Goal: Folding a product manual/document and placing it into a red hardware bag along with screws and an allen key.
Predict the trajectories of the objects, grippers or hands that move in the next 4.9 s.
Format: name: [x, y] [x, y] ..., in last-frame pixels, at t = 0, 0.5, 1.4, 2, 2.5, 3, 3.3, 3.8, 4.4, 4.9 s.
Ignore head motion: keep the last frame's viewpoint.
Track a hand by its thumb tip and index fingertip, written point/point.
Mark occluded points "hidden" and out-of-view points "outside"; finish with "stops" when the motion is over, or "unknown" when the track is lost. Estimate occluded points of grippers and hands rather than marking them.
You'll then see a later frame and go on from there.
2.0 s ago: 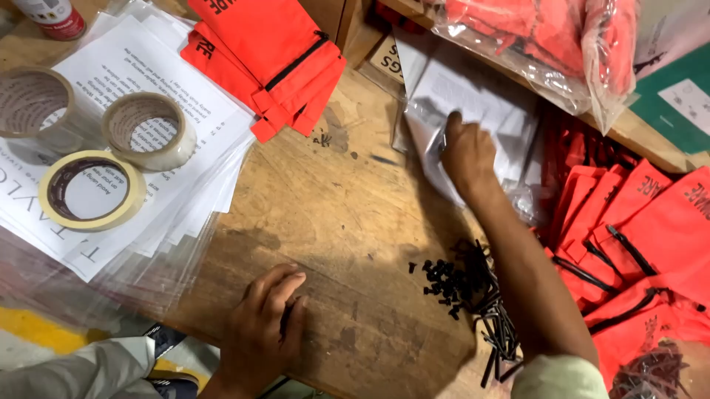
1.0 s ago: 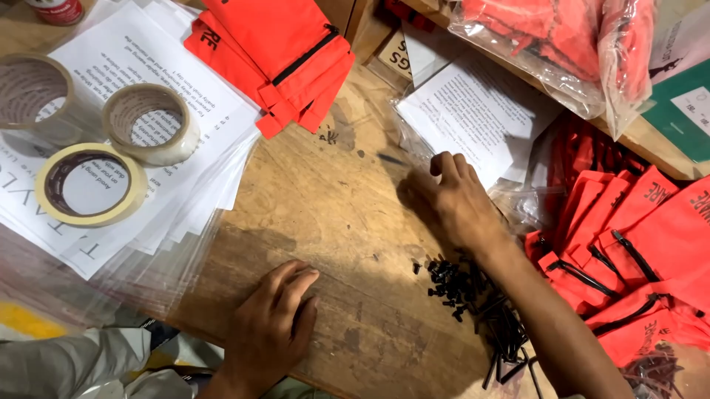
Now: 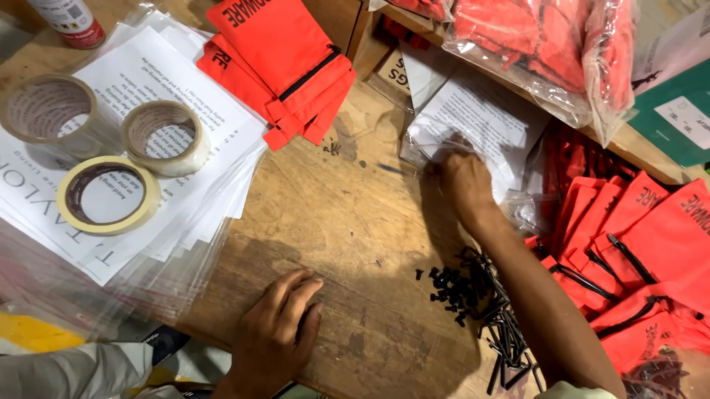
white manual sheet: [477, 124] [477, 124] [465, 125] [457, 129] [458, 127] [453, 136] [447, 163] [291, 315] [299, 281] [244, 322]
stack of manuals in clear plastic sleeve: [475, 129] [476, 126] [455, 125] [452, 132] [452, 132] [447, 138] [449, 154] stops
left hand: [318, 304]/[316, 279] [318, 305]/[316, 280] [399, 195]/[398, 177] [395, 172]/[392, 154] [394, 177]/[393, 162] [394, 183]/[387, 164] [393, 168]/[403, 162] [211, 297]/[208, 279] [242, 299]/[244, 276] [232, 283]/[239, 264]
right hand: [455, 166]/[450, 165] [453, 163]/[442, 162] [412, 158]/[413, 150] [410, 187]/[414, 170] [415, 183]/[412, 169] [402, 198]/[413, 186] [398, 217]/[400, 193] [401, 206]/[413, 186] [405, 264]/[390, 235] [327, 344]/[288, 309]

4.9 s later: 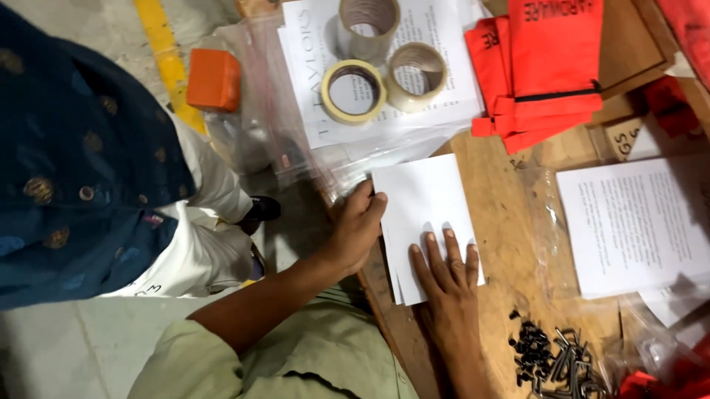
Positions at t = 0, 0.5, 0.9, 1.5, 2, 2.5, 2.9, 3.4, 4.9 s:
white manual sheet: [427, 227] [424, 225] [424, 227] [418, 232] [420, 243] [447, 255] [489, 215] [451, 214] [439, 217]
left hand: [385, 196]/[396, 187] [384, 195]/[397, 197] [384, 194]/[398, 194] [385, 194]/[392, 196] [380, 214]/[413, 182] [397, 216]/[446, 198] [456, 251]/[491, 215] [416, 263]/[420, 245] [411, 258]/[414, 243]
right hand: [417, 293]/[414, 245] [417, 297]/[405, 245] [421, 297]/[407, 245] [420, 274]/[428, 219] [425, 217]/[455, 182] [484, 324]/[503, 296] [496, 234]/[487, 220] [461, 263]/[481, 220] [444, 275]/[431, 228]

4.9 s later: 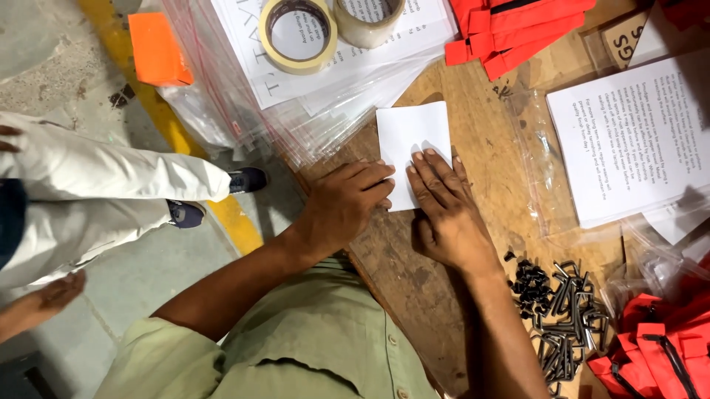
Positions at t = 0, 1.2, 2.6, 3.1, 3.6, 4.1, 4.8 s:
white manual sheet: [414, 153] [420, 149] [417, 149] [406, 158] [400, 165] [420, 145] [441, 165]
left hand: [389, 202]/[389, 186] [391, 196]/[456, 188] [407, 196]/[451, 170] [405, 136]/[436, 90] [408, 125]/[428, 86] [422, 110]/[443, 77] [419, 112]/[425, 122]
right hand: [429, 217]/[409, 167] [462, 209]/[473, 182] [455, 228]/[465, 196] [419, 212]/[435, 182] [428, 132]/[437, 93] [424, 142]/[448, 132] outside

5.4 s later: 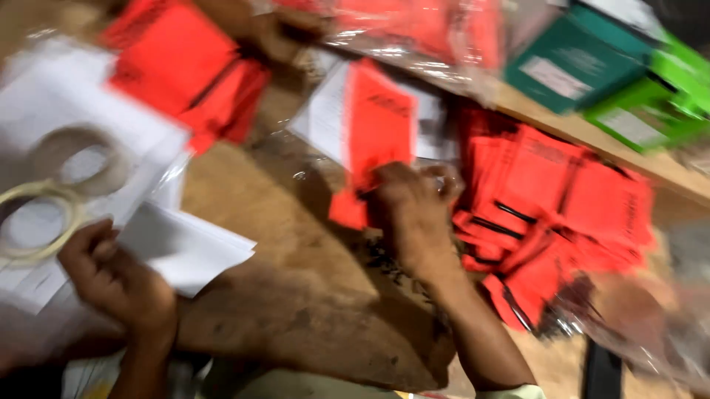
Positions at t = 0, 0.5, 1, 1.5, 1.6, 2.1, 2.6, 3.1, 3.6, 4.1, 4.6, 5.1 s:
white manual sheet: [186, 248] [270, 297] [324, 277] [312, 266] [307, 273] [299, 283] [296, 287] [305, 282] [322, 268] [321, 272] [302, 269] [310, 256]
red hardware zipper bag: [375, 139] [186, 245] [219, 243] [210, 246] [208, 245] [204, 244] [228, 233] [251, 247] [268, 252] [272, 261] [262, 243] [272, 229]
allen key: [489, 331] [489, 331] [489, 331] [489, 331] [489, 331] [489, 331] [489, 331] [489, 331] [489, 331] [489, 331] [489, 331] [517, 307]
left hand: [101, 245]/[107, 231] [216, 258]/[219, 255] [256, 269]/[255, 257] [256, 269]/[252, 262] [255, 266]/[251, 262] [257, 251]/[256, 243] [266, 265]/[264, 255] [283, 285]/[294, 265] [303, 284]/[311, 266] [301, 279]/[310, 265] [294, 263]/[297, 249] [316, 245]/[313, 234]
right hand: [384, 201]/[377, 181] [314, 285]/[314, 224] [350, 285]/[342, 273] [324, 285]/[328, 262] [316, 294]/[318, 268] [309, 307]/[301, 286] [304, 302]/[295, 277] [297, 302]/[290, 289] [303, 289]/[328, 248] [304, 291]/[314, 279] [324, 290]/[330, 266] [520, 322]/[524, 315]

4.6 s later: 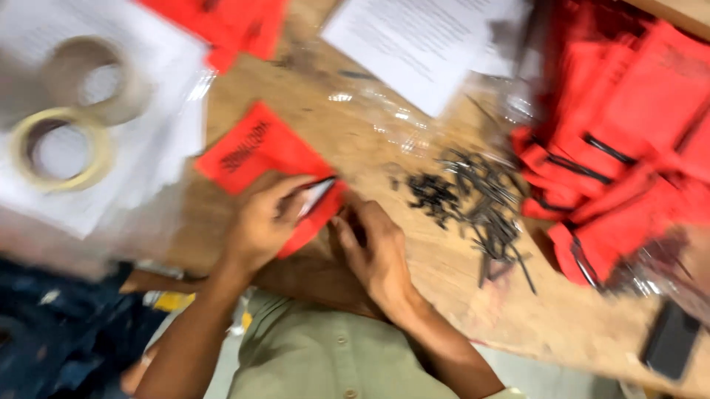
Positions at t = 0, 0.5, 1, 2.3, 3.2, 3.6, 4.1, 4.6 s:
white manual sheet: [316, 197] [334, 182] [308, 193] [286, 207] [293, 215] stops
red hardware zipper bag: [270, 168] [289, 152] [257, 179] [254, 193] [244, 188] stops
allen key: [525, 272] [561, 243] hidden hidden hidden hidden hidden hidden
handful of black screws: hidden hidden hidden hidden [443, 210] [408, 207] [389, 200] [387, 201]
left hand: [304, 192]/[308, 175] [328, 172]/[325, 158] [299, 199]/[301, 181] [272, 206]/[276, 180] [384, 206]/[394, 194] [390, 191]/[411, 195] [365, 171]/[407, 178] [362, 171]/[407, 179]
right hand: [339, 222]/[344, 195] [564, 260]/[570, 253] [418, 245]/[417, 232] [306, 239]/[305, 216] [421, 229]/[418, 212] [433, 217]/[432, 200] [454, 244]/[463, 234] [452, 245]/[455, 228]

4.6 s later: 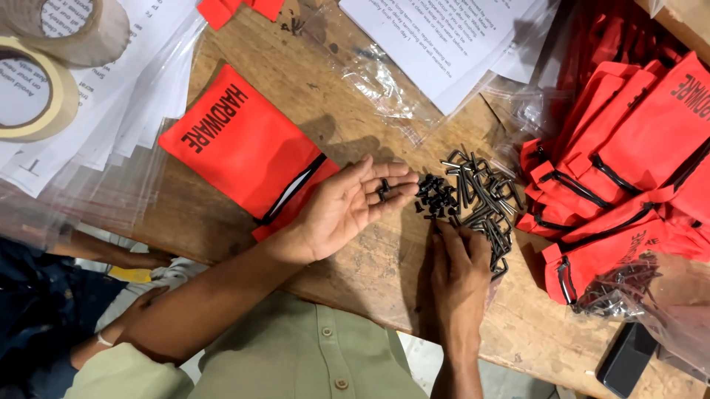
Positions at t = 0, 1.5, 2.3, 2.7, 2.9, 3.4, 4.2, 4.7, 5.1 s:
handful of black screws: [383, 188] [381, 193] [371, 197] [374, 197] [370, 196] [374, 197] [368, 198] [367, 199] [365, 192]
left hand: [363, 154]/[404, 169] [351, 151]/[402, 171] [342, 146]/[397, 168] [345, 146]/[403, 165] [341, 146]/[398, 165] [340, 144]/[400, 162] [333, 149]/[389, 166] [330, 151]/[391, 166] [315, 152]/[388, 149]
right hand: [439, 240]/[444, 224] [405, 213]/[425, 176] [441, 231]/[451, 213] [445, 226]/[456, 207] [447, 223]/[457, 213] [442, 225]/[457, 214] [379, 219]/[386, 197] [444, 212]/[453, 181] [438, 206]/[409, 166]

